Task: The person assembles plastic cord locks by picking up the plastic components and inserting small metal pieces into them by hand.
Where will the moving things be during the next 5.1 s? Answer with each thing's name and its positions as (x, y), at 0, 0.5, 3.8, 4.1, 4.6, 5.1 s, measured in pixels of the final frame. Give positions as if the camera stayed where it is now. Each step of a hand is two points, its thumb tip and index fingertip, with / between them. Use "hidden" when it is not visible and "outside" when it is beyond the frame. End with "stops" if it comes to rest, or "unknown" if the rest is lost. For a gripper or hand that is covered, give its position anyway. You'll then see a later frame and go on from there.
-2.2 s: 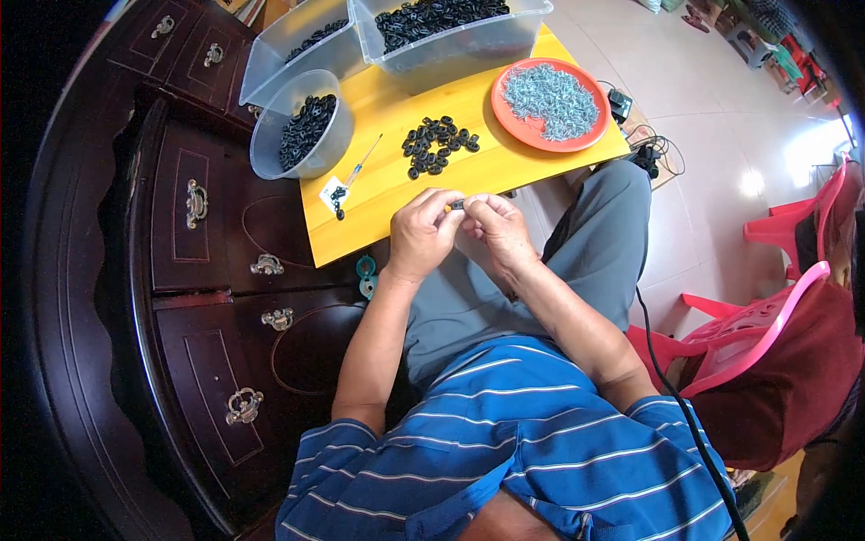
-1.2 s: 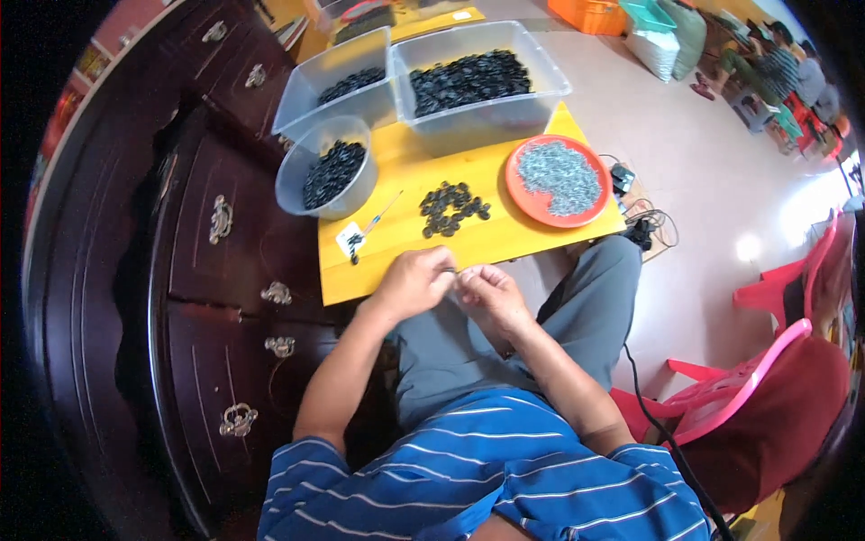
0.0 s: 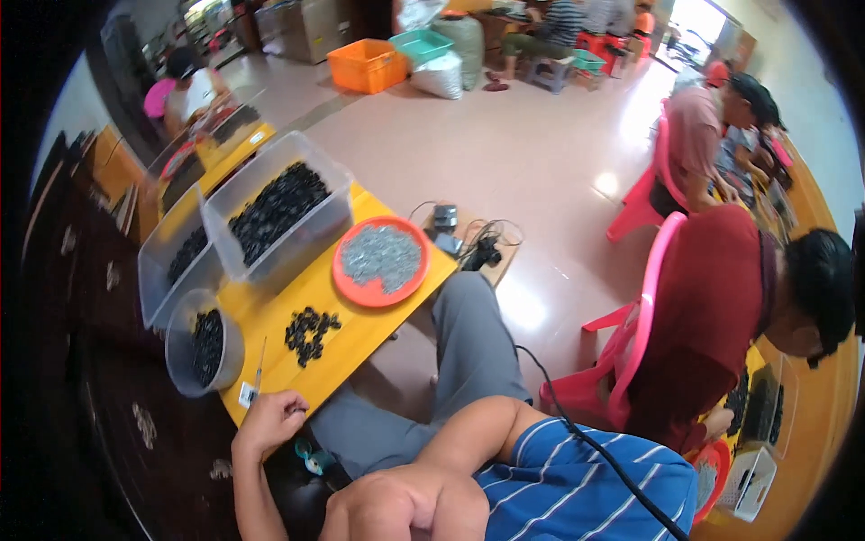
black cord lock plunger: hidden hidden (346, 367) (375, 368) (400, 356) (419, 341)
left hand: (301, 413)/(304, 407) (266, 402)/(272, 396) (346, 373)/(351, 369) (369, 370)/(372, 368) (392, 357)/(395, 359) (376, 283)/(374, 277)
right hand: outside outside (410, 393)/(423, 390) (381, 372)/(379, 367) (403, 357)/(404, 358) (425, 339)/(424, 338)

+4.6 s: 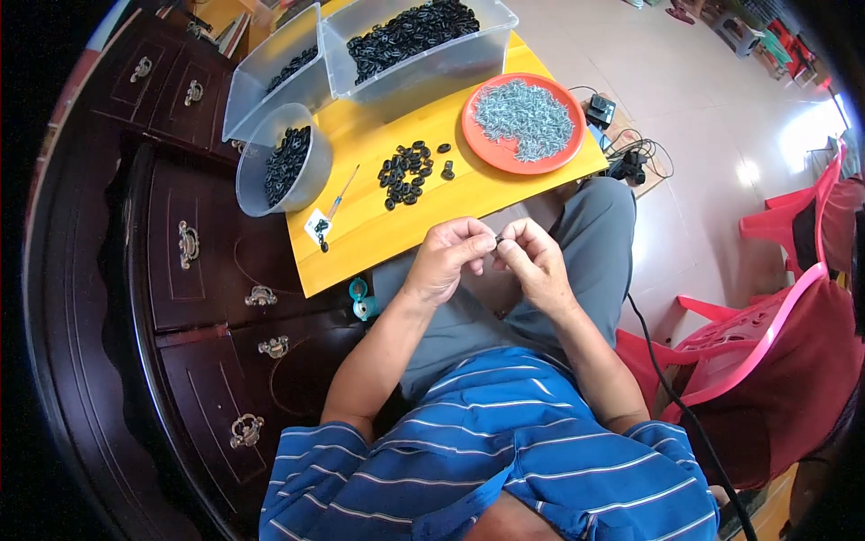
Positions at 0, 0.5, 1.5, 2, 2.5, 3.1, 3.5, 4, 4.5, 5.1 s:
black cord lock plunger: (499, 239) (526, 230) (532, 236) hidden hidden hidden (458, 293) (464, 285) (470, 281) (469, 275)
small metal spring: hidden hidden hidden hidden hidden hidden (451, 296) (459, 286) (465, 281) (463, 275)
left hand: (489, 238)/(492, 241) (499, 145)/(498, 138) (506, 146)/(502, 142) (498, 276)/(496, 267) (465, 316)/(463, 311) (453, 312)/(454, 309) (445, 304)/(448, 301) (453, 288)/(455, 287) (459, 284)/(461, 284) (457, 275)/(460, 277)
right hand: (502, 243)/(502, 244) (533, 230)/(533, 228) (539, 236)/(532, 230) (513, 267)/(503, 272) (479, 295)/(471, 307) (469, 299)/(464, 305) (468, 296)/(459, 282) (473, 286)/(466, 277) (478, 283)/(472, 275) (477, 274)/(471, 268)

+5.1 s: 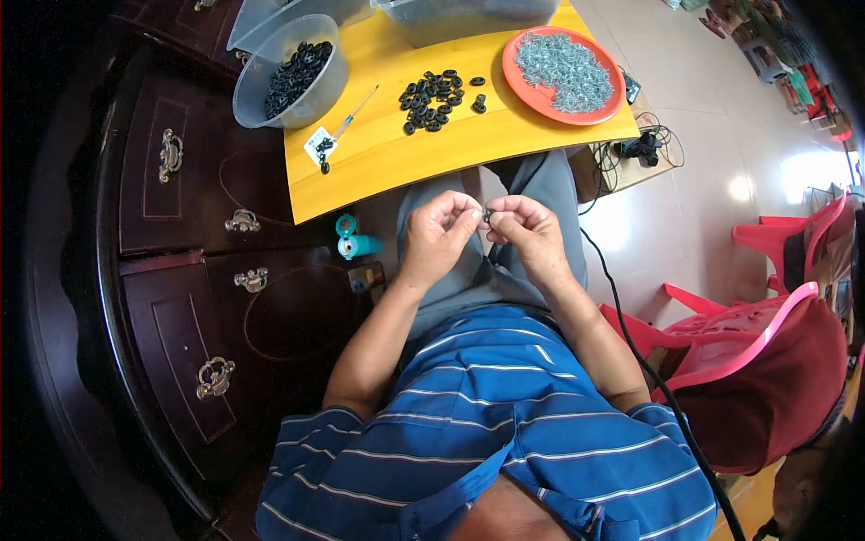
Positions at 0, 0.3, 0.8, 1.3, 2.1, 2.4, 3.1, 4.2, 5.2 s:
black cord lock plunger: (488, 215) (483, 215) (481, 217) (487, 215) (499, 196) (494, 196) (487, 193) (490, 192) (507, 183)
black oval cord lock shell: hidden hidden hidden hidden hidden hidden (451, 176) (449, 181) (516, 241)
left hand: (477, 212)/(480, 215) (472, 213)/(474, 215) (473, 216)/(474, 218) (478, 215)/(478, 217) (439, 133)/(436, 122) (439, 139)/(433, 133) (447, 176)/(452, 166) (442, 182)/(451, 178) (512, 242)/(512, 237)
right hand: (497, 215)/(490, 209) (492, 217)/(486, 211) (488, 219)/(484, 215) (491, 218)/(487, 211) (507, 196)/(501, 187) (502, 194)/(496, 188) (496, 193)/(489, 184) (499, 193)/(492, 185) (514, 187)/(510, 178)

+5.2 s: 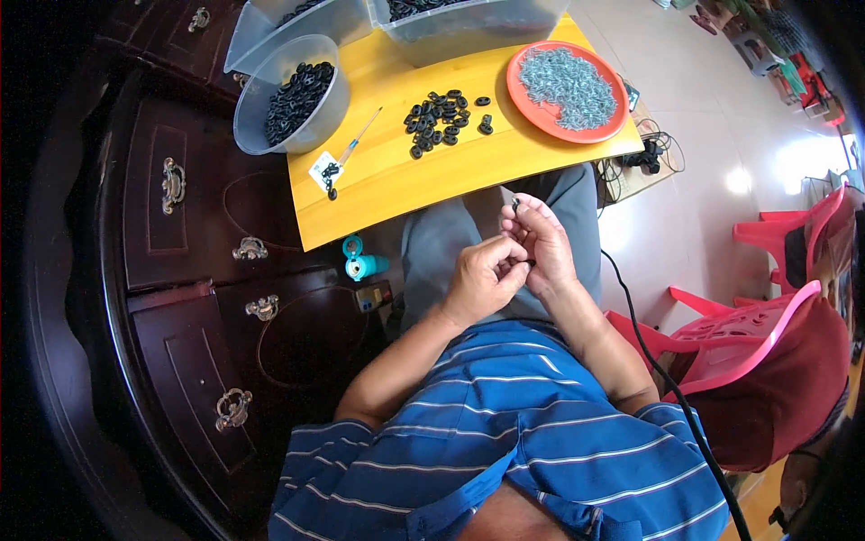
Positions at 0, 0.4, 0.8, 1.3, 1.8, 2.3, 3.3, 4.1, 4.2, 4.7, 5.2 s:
black cord lock plunger: (515, 204) (523, 203) (496, 225) (494, 226) (494, 230) (496, 230) (503, 224) (510, 215) (517, 210) (508, 206) (510, 203)
black oval cord lock shell: (527, 262) (500, 243) (473, 219) (482, 225) (482, 229) (488, 230) (499, 225) (504, 215) (511, 210) (502, 206) (497, 211)
left hand: (524, 264)/(523, 259) (501, 250)/(506, 233) (480, 232)/(477, 206) (488, 238)/(488, 215) (490, 241)/(489, 220) (492, 243)/(495, 220) (503, 236)/(504, 209) (508, 224)/(515, 203) stops
right hand: (522, 208)/(517, 198) (529, 204)/(523, 194) (510, 221)/(502, 215) (505, 224)/(498, 219) (505, 229)/(499, 223) (504, 229)/(500, 224) (512, 219)/(506, 224) (520, 210)/(513, 216) (525, 206)/(519, 213) (522, 201)/(516, 211) (519, 208)/(512, 212)

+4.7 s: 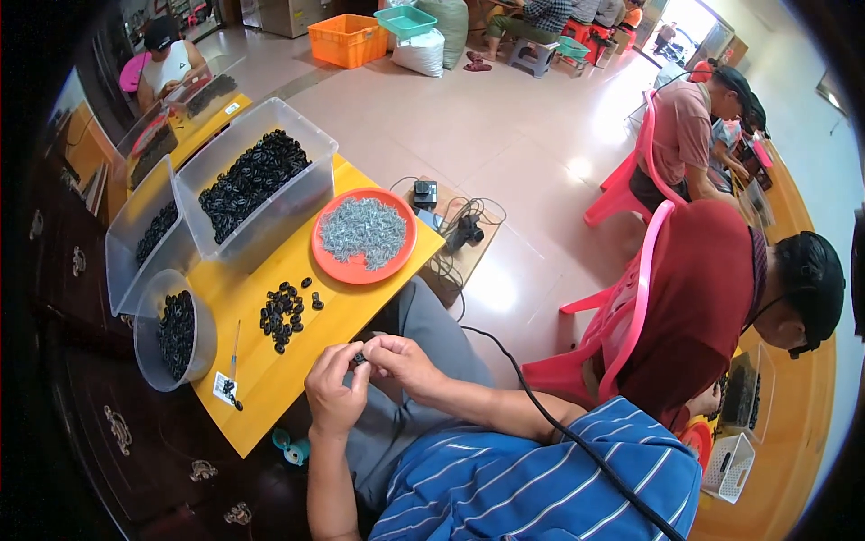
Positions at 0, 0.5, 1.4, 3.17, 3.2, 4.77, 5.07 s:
black cord lock plunger: (315, 296) (315, 296) (315, 296) (315, 296) (315, 296) (333, 286) (337, 297)
left hand: (365, 365)/(360, 346) (366, 366)/(363, 350) (359, 356)/(353, 346) (232, 321)/(233, 312) (254, 334)/(255, 327) (332, 289)/(329, 286) (332, 299)/(329, 298)
right hand: (369, 348)/(369, 357) (372, 352)/(370, 358) (369, 344)/(366, 351) (359, 365)/(360, 371) (359, 364)/(360, 371) (376, 354)/(373, 356) (376, 348)/(373, 349)

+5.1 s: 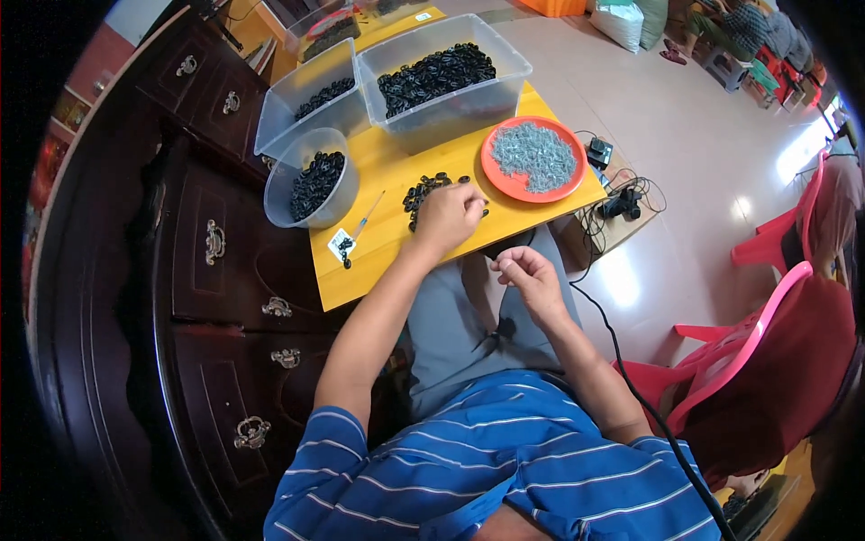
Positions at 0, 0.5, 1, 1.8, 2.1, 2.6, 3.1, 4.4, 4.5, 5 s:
black cord lock plunger: (485, 202) (523, 246) hidden hidden hidden (526, 227) (495, 238) (515, 233) stops
small metal spring: hidden hidden hidden hidden (532, 175) (516, 202) (491, 237) hidden hidden hidden
left hand: (479, 202)/(476, 200) (517, 242)/(513, 242) (523, 183)/(525, 180) (531, 187)/(527, 186) (526, 176)/(529, 174) (513, 201)/(514, 203) (485, 235)/(490, 235) (481, 222)/(476, 208) (483, 218)/(476, 205) (474, 224)/(477, 221)
right hand: (502, 262)/(498, 263) (527, 247)/(526, 247) (540, 242)/(539, 243) (551, 236)/(545, 230) (549, 234)/(543, 228) (531, 230)/(528, 225) (502, 239)/(498, 234) (519, 237)/(517, 229) stops

